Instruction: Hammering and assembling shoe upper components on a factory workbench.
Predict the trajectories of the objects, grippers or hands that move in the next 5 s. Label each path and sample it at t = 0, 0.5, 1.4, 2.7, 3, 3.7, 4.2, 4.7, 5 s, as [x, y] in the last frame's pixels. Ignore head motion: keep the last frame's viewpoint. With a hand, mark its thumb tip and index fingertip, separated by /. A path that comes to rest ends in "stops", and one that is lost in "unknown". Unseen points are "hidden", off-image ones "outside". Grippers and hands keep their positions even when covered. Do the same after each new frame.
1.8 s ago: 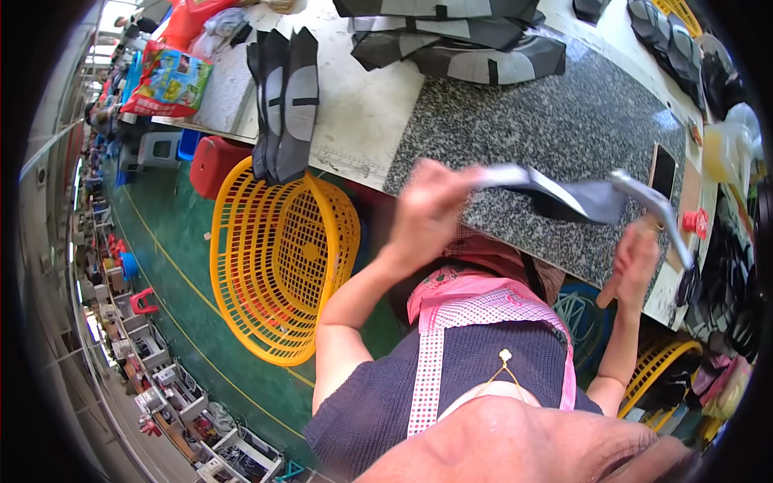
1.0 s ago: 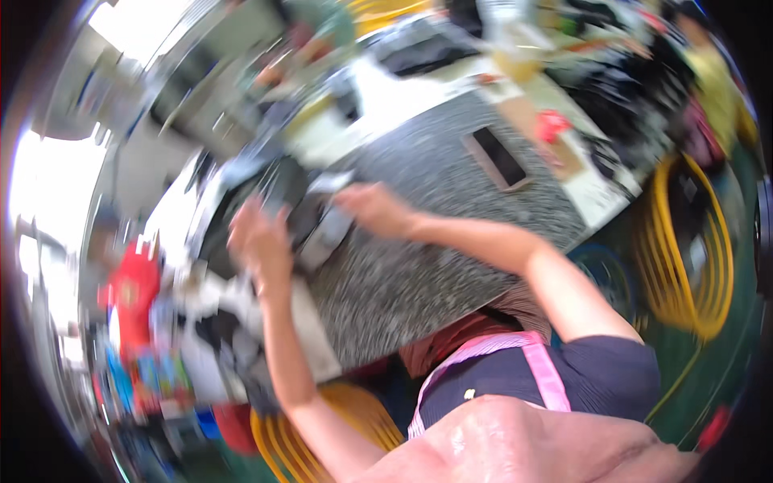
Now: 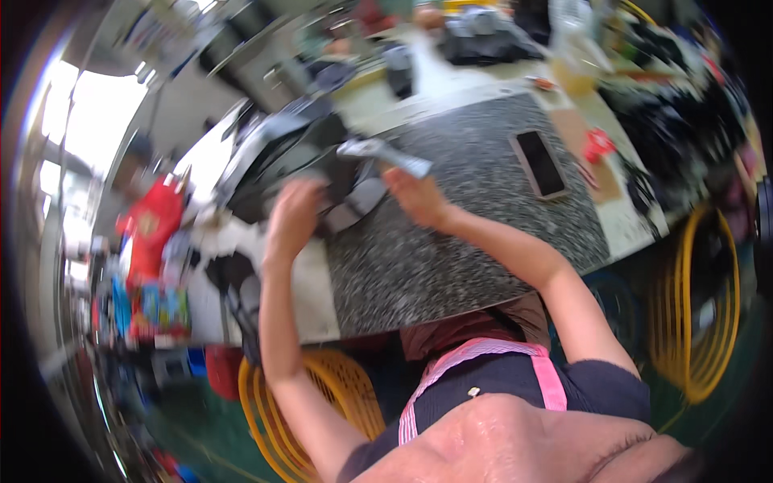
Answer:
steel hammer with wooden handle: [393, 169] [349, 176] [534, 268] [519, 275] [517, 276] [510, 287] [527, 255] [528, 255] [532, 259]
black and grey shoe upper: [290, 175] [174, 284] [458, 305] [456, 312] [459, 313] [454, 318] [471, 305] [482, 293] [481, 294]
left hand: [313, 199]/[317, 192] [163, 290]/[157, 282] [485, 273]/[485, 259] [476, 291]/[480, 279] [469, 291]/[471, 285] [468, 301]/[466, 298] [478, 289]/[480, 283] [477, 287]/[482, 276] [477, 289]/[480, 276]
right hand: [384, 174]/[377, 168] [343, 177]/[359, 183] [531, 270]/[523, 266] [523, 280]/[526, 273] [520, 279]/[522, 276] [514, 291]/[518, 285] [526, 267]/[528, 262] [525, 267]/[530, 263] [529, 273]/[531, 268]

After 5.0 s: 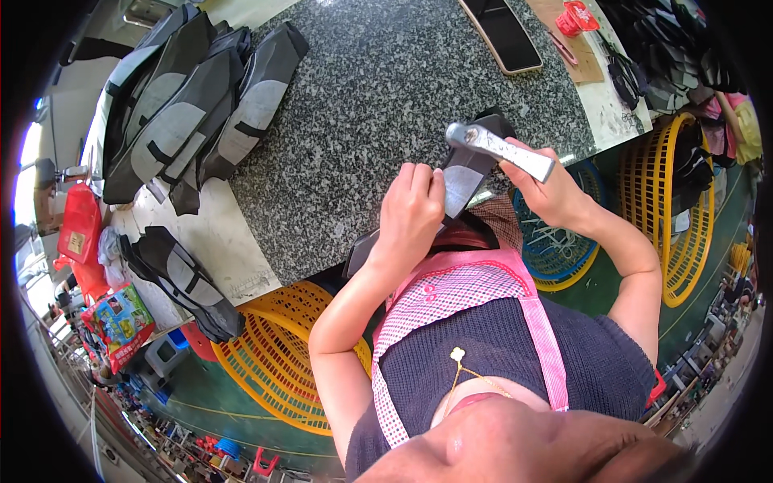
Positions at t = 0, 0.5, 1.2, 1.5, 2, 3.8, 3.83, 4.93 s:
steel hammer with wooden handle: [504, 153] [481, 186] [459, 211] [461, 205] [463, 155] [451, 178] [455, 172] [434, 203]
black and grey shoe upper: [441, 202] [436, 213] [436, 210] [431, 216] [452, 154] [444, 168] [442, 167] [449, 162]
left hand: [433, 191]/[436, 175] [423, 210]/[428, 194] [414, 218]/[411, 212] [413, 226]/[410, 219] [418, 181]/[412, 180] [395, 227]/[396, 217] [395, 224]/[396, 213] [408, 224]/[404, 217]
right hand: [501, 171]/[503, 164] [493, 191]/[495, 182] [470, 213]/[479, 203] [467, 211]/[469, 201] [470, 165]/[479, 160] [461, 201]/[459, 193] [461, 198]/[458, 189] [442, 207]/[446, 195]

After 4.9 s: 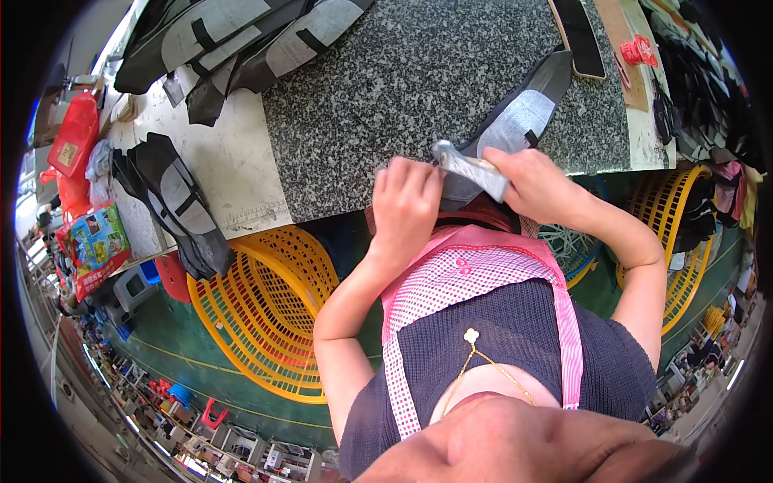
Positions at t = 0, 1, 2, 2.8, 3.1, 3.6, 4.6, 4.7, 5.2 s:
steel hammer with wooden handle: [479, 170] [560, 63] outside [560, 152] [551, 152] [558, 123] [536, 142] [537, 132] [540, 149]
black and grey shoe upper: [510, 133] [167, 220] [166, 211] stops
black and grey shoe upper: [205, 27] [205, 27] [64, 325] [462, 188] [468, 189] [476, 191] [483, 196] stops
left hand: [445, 186]/[443, 177] [203, 237]/[189, 227] [58, 305]/[68, 316] [493, 135]/[491, 119] [491, 127]/[489, 122] [490, 141]/[490, 129] [488, 152]/[487, 141] [486, 159]/[484, 150] [484, 172]/[484, 164]
right hand: [488, 176]/[493, 165] [563, 61]/[548, 82] outside [557, 157]/[543, 143] [555, 159]/[547, 156] [553, 140]/[558, 141] [544, 151]/[545, 142] [545, 146]/[545, 139] [543, 158]/[545, 151]

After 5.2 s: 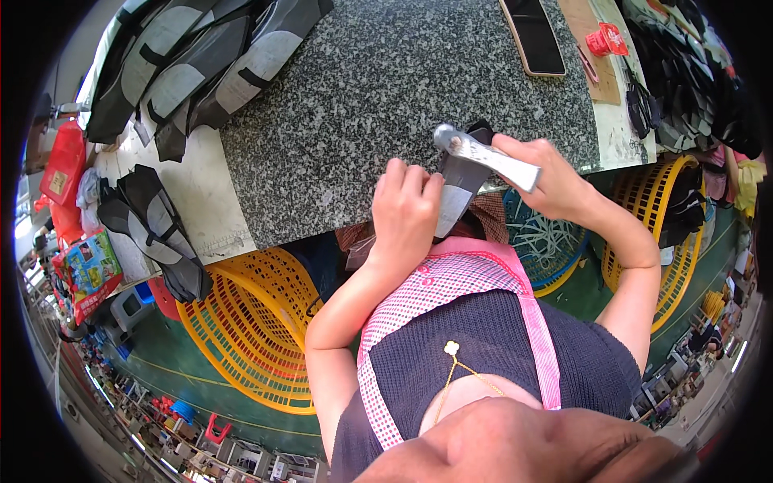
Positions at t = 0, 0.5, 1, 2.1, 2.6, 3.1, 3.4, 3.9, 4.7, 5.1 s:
steel hammer with wooden handle: [494, 159] [490, 184] [508, 120] [499, 144] [483, 143] [484, 130] [479, 139] [480, 149] [446, 190] [463, 164]
black and grey shoe upper: [441, 211] [439, 210] [448, 164] [442, 167] [439, 167] [442, 172] [442, 172] [443, 176] [442, 175] [467, 133]
left hand: [438, 187]/[437, 179] [431, 199]/[434, 193] [441, 137]/[438, 133] [427, 154]/[428, 146] [429, 157]/[432, 147] [424, 167]/[423, 156] [424, 171]/[425, 163] [414, 183]/[409, 176] [398, 207]/[399, 200] [418, 164]/[416, 157]
right hand: [497, 169]/[499, 160] [493, 190]/[498, 181] [508, 134]/[492, 124] [502, 152]/[495, 144] [492, 150]/[497, 145] [487, 144]/[490, 143] [483, 156]/[494, 157] [472, 168]/[483, 164] [463, 193]/[463, 184] [473, 168]/[485, 162]

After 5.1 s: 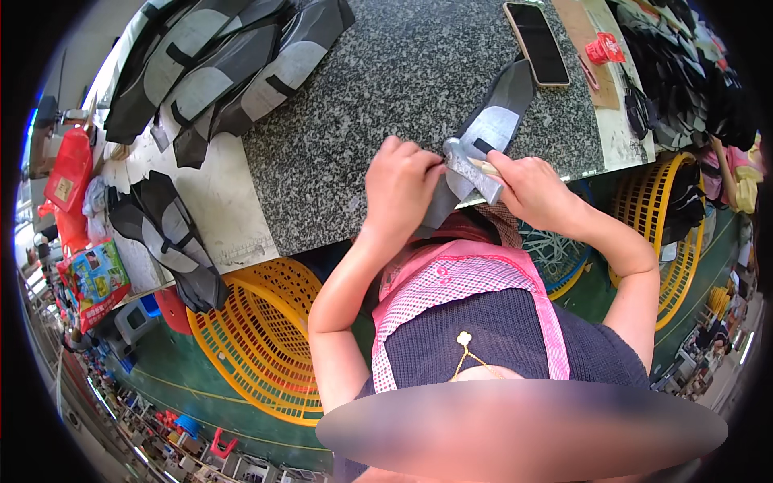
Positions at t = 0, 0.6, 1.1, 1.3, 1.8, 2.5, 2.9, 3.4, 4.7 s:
steel hammer with wooden handle: [481, 170] [481, 174] [467, 180] [467, 189] [460, 201] [445, 176] [478, 137] [498, 65] [265, 35]
black and grey shoe upper: [483, 141] [482, 143] [476, 146] [477, 147] [475, 148] [478, 137] [457, 176] [191, 220] [190, 227]
left hand: [439, 171]/[436, 165] [423, 191]/[428, 178] [407, 202]/[407, 187] [410, 205]/[407, 192] [408, 206]/[403, 199] [442, 225]/[436, 203] [435, 213]/[445, 189] [225, 249]/[214, 238] unknown
right hand: [491, 173]/[501, 168] [483, 184]/[490, 175] [476, 194]/[480, 184] [473, 201]/[474, 191] [472, 210]/[471, 194] [458, 191]/[461, 180] [480, 148]/[466, 143] [503, 52]/[497, 80] [268, 35]/[291, 51]

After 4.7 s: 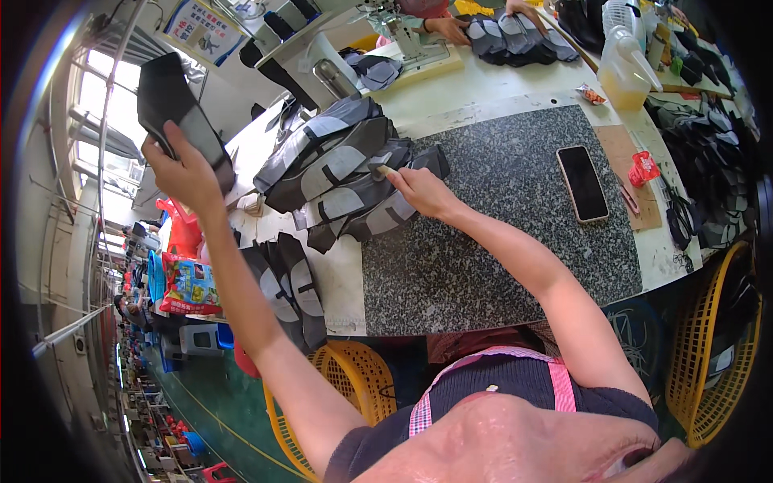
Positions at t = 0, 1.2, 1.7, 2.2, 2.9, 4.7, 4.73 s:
steel hammer with wooden handle: [389, 173] [568, 294] [567, 282] [560, 288] [550, 291] [548, 278] [548, 277]
black and grey shoe upper: [184, 121] [489, 321] [489, 323] [493, 326] [494, 324] [513, 312] [513, 311]
left hand: [187, 120]/[180, 129] [526, 280]/[528, 275] [519, 291]/[524, 279] [516, 300]/[522, 289] [507, 304]/[508, 299] [498, 306]/[500, 299] [498, 306]/[500, 300]
right hand: [391, 174]/[406, 188] [568, 300]/[568, 300] [564, 291]/[570, 294] [562, 295]/[566, 290] [554, 301]/[558, 296] [547, 293]/[555, 292] [546, 290]/[555, 291]

